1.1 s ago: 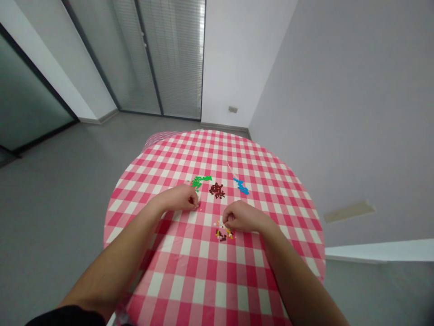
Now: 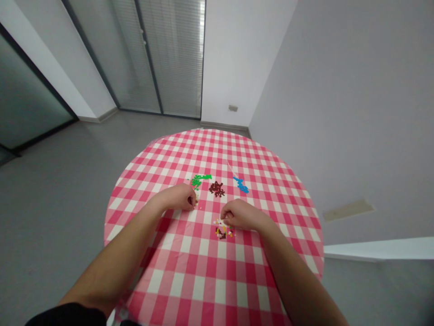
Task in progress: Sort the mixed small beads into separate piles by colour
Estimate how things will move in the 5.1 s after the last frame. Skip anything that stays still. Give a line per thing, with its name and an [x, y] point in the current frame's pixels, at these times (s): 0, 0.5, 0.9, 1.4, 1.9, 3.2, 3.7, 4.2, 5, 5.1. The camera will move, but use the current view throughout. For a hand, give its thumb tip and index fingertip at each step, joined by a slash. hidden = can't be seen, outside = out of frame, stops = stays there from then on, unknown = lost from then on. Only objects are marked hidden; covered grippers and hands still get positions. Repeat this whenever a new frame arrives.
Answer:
cream bead: [222, 220] [220, 214] [206, 205] [199, 204] hidden hidden hidden hidden hidden hidden
white bead: hidden hidden hidden hidden [231, 229] [225, 214] [213, 212] [208, 210] [204, 207] [203, 207]
left hand: [190, 208]/[191, 210] [186, 200]/[191, 203] [187, 198]/[193, 202] [188, 198]/[193, 202] [216, 228]/[220, 234] unknown
right hand: [229, 220]/[224, 223] [225, 214]/[223, 218] [210, 206]/[210, 212] [207, 207]/[200, 205] [237, 227]/[233, 229] [228, 211]/[226, 215] [216, 213]/[216, 217] [212, 211]/[211, 216] [206, 207]/[208, 211] [207, 206]/[209, 210]

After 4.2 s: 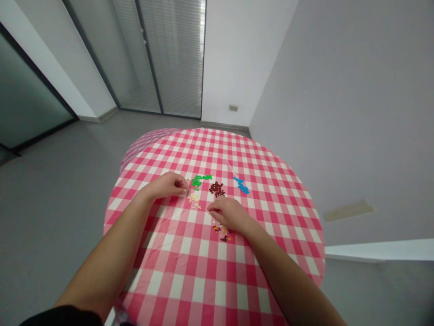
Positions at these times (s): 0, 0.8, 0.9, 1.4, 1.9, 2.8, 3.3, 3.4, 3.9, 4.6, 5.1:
left hand: [187, 193]/[185, 193] [179, 195]/[183, 193] [179, 194]/[181, 194] [187, 197]/[188, 198] [194, 191]/[194, 192] [220, 205]/[223, 207] [215, 203]/[216, 204] [214, 202]/[215, 205] [201, 211]/[203, 216] [200, 209]/[206, 211] [202, 212]/[207, 217]
right hand: [212, 211]/[210, 216] [206, 208]/[208, 212] [207, 207]/[209, 211] [240, 238]/[239, 233] [234, 220]/[233, 223] [218, 205]/[227, 202] [225, 199]/[232, 198] [226, 198]/[233, 198] [232, 236]/[229, 234] [227, 239]/[224, 242] [222, 238]/[221, 240]

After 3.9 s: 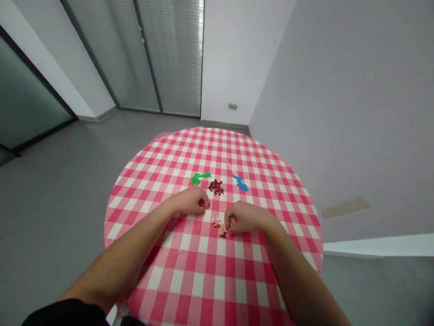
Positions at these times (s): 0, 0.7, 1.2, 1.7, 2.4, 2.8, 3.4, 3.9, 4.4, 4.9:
dark brown bead: hidden [219, 235] [216, 235] [230, 205] [224, 194] hidden hidden hidden hidden hidden
dark brown bead: hidden [212, 238] [212, 238] [214, 239] [215, 236] [215, 218] [215, 197] hidden hidden hidden
dark brown bead: hidden hidden hidden hidden hidden hidden [225, 227] [225, 223] [222, 210] [226, 198]
left hand: [200, 209]/[203, 213] [200, 207]/[206, 209] [201, 209]/[206, 214] [212, 241]/[216, 246] [210, 234]/[210, 240] unknown
right hand: [231, 233]/[228, 231] [227, 235]/[223, 239] [222, 235]/[221, 237] [236, 208]/[235, 209] [227, 197]/[223, 197] [236, 223]/[230, 224] [230, 228]/[224, 231] [232, 221]/[227, 225] [226, 210]/[225, 213] [227, 198]/[228, 200]

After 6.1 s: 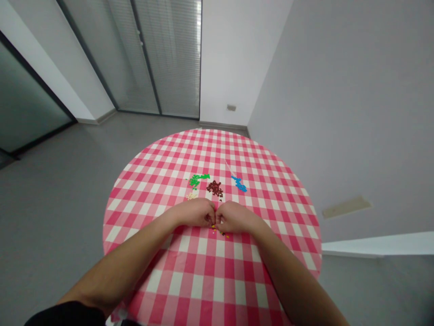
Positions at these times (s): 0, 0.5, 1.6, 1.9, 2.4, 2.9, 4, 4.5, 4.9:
dark brown bead: hidden hidden [223, 233] [223, 233] [223, 233] [223, 233] [221, 223] [224, 205] [223, 204]
dark brown bead: hidden hidden [214, 231] [214, 231] [214, 231] [214, 231] [215, 204] [215, 200] [215, 197]
left hand: [210, 224]/[210, 229] [211, 225]/[211, 229] [211, 204]/[213, 208] [209, 203]/[214, 206] [212, 200]/[215, 200] [213, 216]/[215, 221] [213, 203]/[215, 208] unknown
right hand: [221, 225]/[222, 229] [219, 226]/[220, 228] [228, 200]/[229, 202] [229, 201]/[227, 201] [225, 196]/[225, 198] [229, 224]/[226, 227] [225, 224]/[224, 226] [230, 205]/[227, 207] [226, 205]/[225, 208]

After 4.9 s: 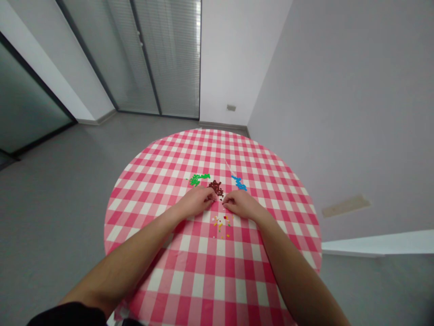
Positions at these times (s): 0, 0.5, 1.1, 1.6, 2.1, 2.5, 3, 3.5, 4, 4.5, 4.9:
left hand: [210, 200]/[214, 201] [212, 199]/[215, 204] [212, 199]/[214, 204] [215, 199]/[218, 203] [211, 217]/[216, 221] [212, 219]/[215, 223] [214, 219]/[212, 224] [218, 222]/[212, 223] [218, 222]/[214, 224] [213, 221]/[213, 226] [214, 215]/[217, 220]
right hand: [226, 205]/[225, 207] [226, 206]/[221, 208] [225, 200]/[225, 203] [224, 198]/[222, 200] [230, 213]/[222, 214] [229, 208]/[225, 211] [238, 204]/[234, 206] [232, 205]/[228, 208] stops

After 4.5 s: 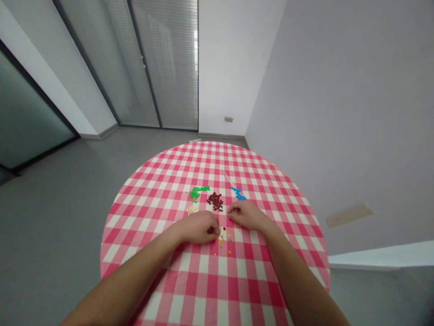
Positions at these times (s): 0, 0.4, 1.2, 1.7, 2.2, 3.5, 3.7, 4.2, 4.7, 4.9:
left hand: [213, 236]/[214, 241] [215, 229]/[218, 234] [217, 212]/[219, 213] [205, 220]/[206, 223] [202, 225]/[203, 226] [200, 221]/[202, 225] [200, 221]/[202, 225] [203, 223]/[203, 227] unknown
right hand: [233, 215]/[229, 218] [231, 215]/[228, 218] [231, 215]/[231, 219] [243, 218]/[244, 222] [240, 218]/[238, 222] [222, 238]/[220, 239] [222, 236]/[220, 239] [227, 234]/[225, 236] [229, 229]/[224, 229] [240, 219]/[237, 221]

